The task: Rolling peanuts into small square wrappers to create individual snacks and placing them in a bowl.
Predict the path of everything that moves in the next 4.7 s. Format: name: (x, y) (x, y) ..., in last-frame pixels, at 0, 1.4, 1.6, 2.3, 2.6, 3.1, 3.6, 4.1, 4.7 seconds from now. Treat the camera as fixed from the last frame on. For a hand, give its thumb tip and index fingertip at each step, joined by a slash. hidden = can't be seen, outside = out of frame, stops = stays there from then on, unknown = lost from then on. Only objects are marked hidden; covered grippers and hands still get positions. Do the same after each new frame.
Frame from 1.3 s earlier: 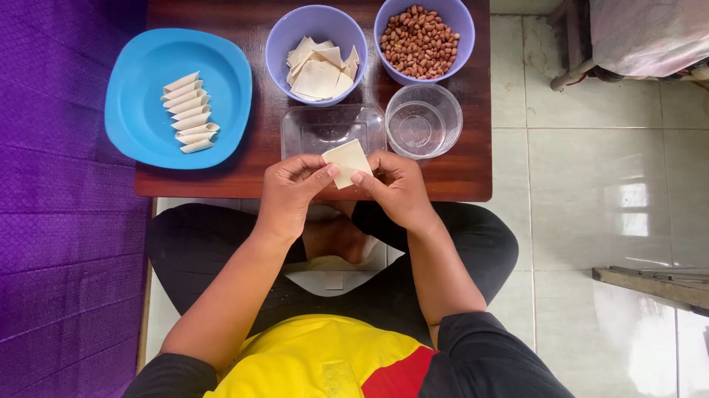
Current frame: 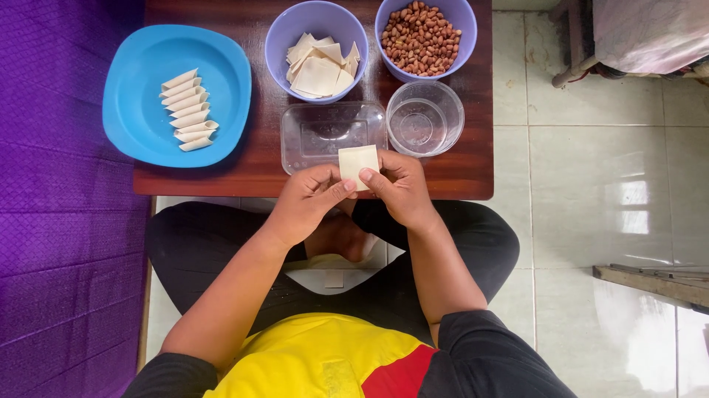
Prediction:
small square dough wrapper: (359, 167) (352, 167) (349, 169) (345, 157) (348, 159) (347, 160) (345, 159) (341, 168) (348, 170)
left hand: (352, 183)/(354, 189) (338, 169)/(341, 163) (330, 167)/(334, 156) (326, 165)/(326, 151) (331, 167)/(328, 150) (336, 169)/(327, 152) (309, 156)/(325, 138) (327, 165)/(325, 145) (335, 170)/(330, 150)
right hand: (355, 167)/(368, 187) (352, 177)/(356, 166) (354, 176)/(356, 163) (353, 178)/(358, 149) (355, 172)/(362, 144) (359, 168)/(365, 144) (363, 164)/(362, 171) (362, 174)/(358, 144) (362, 162)/(362, 175)

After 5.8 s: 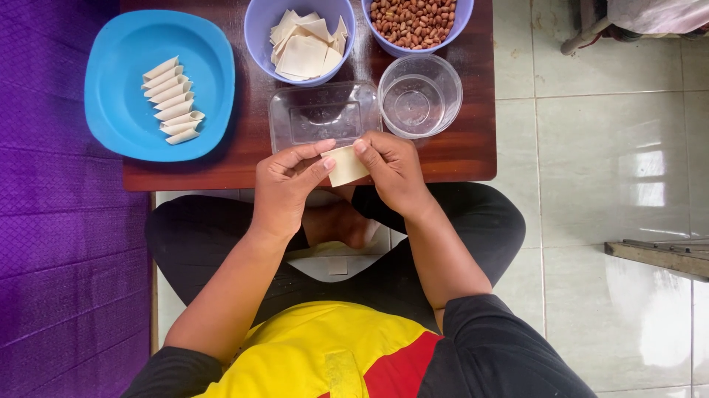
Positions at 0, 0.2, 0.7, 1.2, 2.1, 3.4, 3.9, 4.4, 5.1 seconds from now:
small square dough wrapper: (346, 165) (345, 160) (341, 156) (342, 150) (338, 153) (332, 172) (330, 187) (334, 200) (330, 208)
left hand: (334, 162)/(328, 141) (332, 160)/(327, 140) (326, 158)/(320, 141) (325, 153)/(319, 136) (324, 152)/(318, 137) (329, 175)/(327, 173) (327, 195)/(321, 195) (326, 211)/(324, 183) (313, 212)/(316, 203)
right hand: (355, 140)/(357, 166) (334, 167)/(348, 162) (331, 178)/(346, 160) (329, 166)/(344, 159) (348, 150)/(352, 160) (345, 174)/(350, 174) (346, 199)/(349, 190) (352, 208)/(352, 200) (343, 224)/(359, 171)

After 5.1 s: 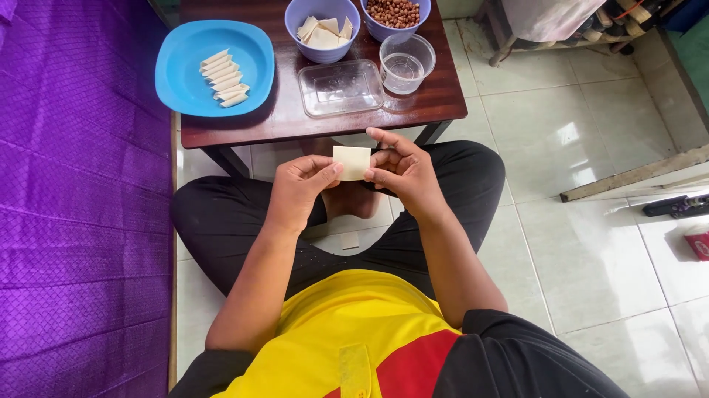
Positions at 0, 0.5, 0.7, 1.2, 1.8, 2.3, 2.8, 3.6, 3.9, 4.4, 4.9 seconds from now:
small square dough wrapper: (351, 164) (353, 170) (348, 166) (345, 161) (346, 146) (341, 117) stops
left hand: (338, 167)/(339, 163) (338, 175)/(339, 167) (324, 174)/(335, 167) (333, 173)/(331, 156) (334, 153)/(331, 141) (331, 121)/(329, 116) (340, 127)/(333, 111) (342, 134)/(335, 119) (341, 137)/(336, 122) stops
right hand: (364, 174)/(371, 130) (360, 175)/(363, 167) (361, 175)/(361, 164) (359, 170)/(361, 155) (362, 147)/(364, 142) (352, 124)/(352, 116) (350, 125)/(351, 117) (346, 126)/(348, 113) (346, 127)/(346, 117) (347, 128)/(345, 114) (348, 129)/(341, 108)

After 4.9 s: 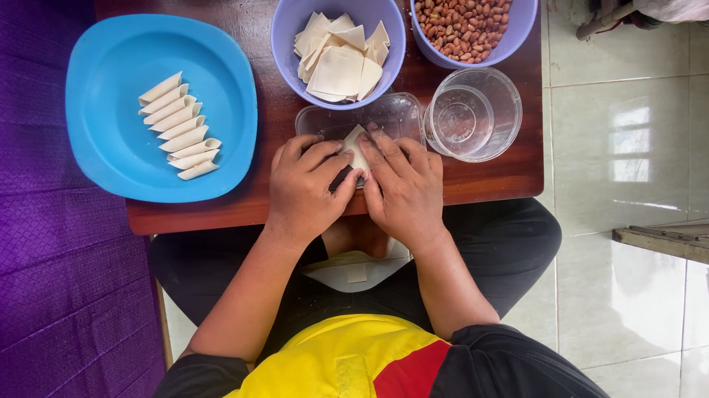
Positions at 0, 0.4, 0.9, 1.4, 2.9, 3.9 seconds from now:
right hand: (368, 168)/(361, 136) (370, 168)/(357, 137) (368, 175)/(361, 161) (367, 180)/(368, 168) (361, 177)/(372, 157) (358, 183)/(365, 166)

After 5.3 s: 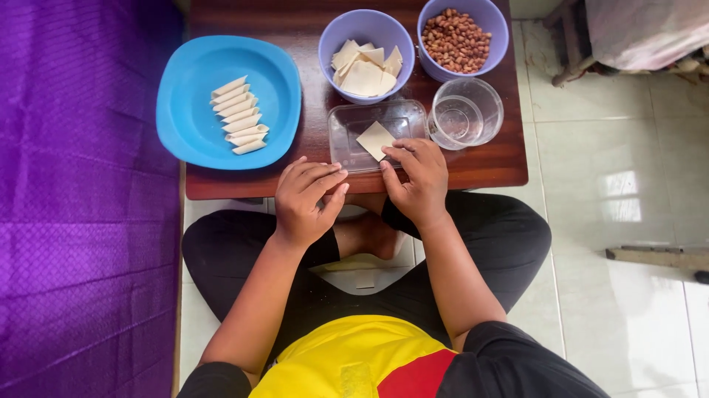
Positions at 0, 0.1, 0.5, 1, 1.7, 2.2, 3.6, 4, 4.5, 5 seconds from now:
left hand: (348, 182)/(348, 173) (352, 182)/(352, 171) (362, 172)/(361, 153) (358, 162)/(360, 142) (359, 152)/(364, 138) (444, 88)/(450, 79) (429, 67)/(426, 69) (430, 74)/(427, 80) (436, 73)/(437, 73) (432, 70)/(431, 71)
right hand: (382, 159)/(383, 149) (379, 159)/(380, 148) (371, 158)/(376, 142) (377, 165)/(380, 148) (409, 170)/(407, 166) (471, 82)/(474, 66) (447, 76)/(454, 81) stops

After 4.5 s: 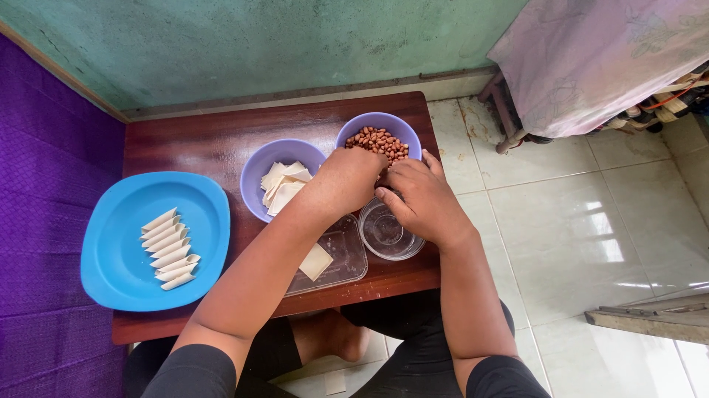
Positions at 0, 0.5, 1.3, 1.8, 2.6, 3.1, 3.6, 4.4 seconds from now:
left hand: (371, 179)/(372, 178) (368, 175)/(368, 176) (365, 176)/(370, 172) (369, 176)/(378, 162) (372, 180)/(384, 166) (370, 169)/(381, 157) (380, 170)/(389, 159) (385, 171)/(391, 157)
right hand: (377, 191)/(388, 190) (376, 189)/(387, 187) (378, 191)/(384, 189) (377, 192)/(382, 191) (377, 189)/(385, 192) (377, 187)/(377, 176) (376, 183)/(384, 175) (381, 178)/(387, 172)

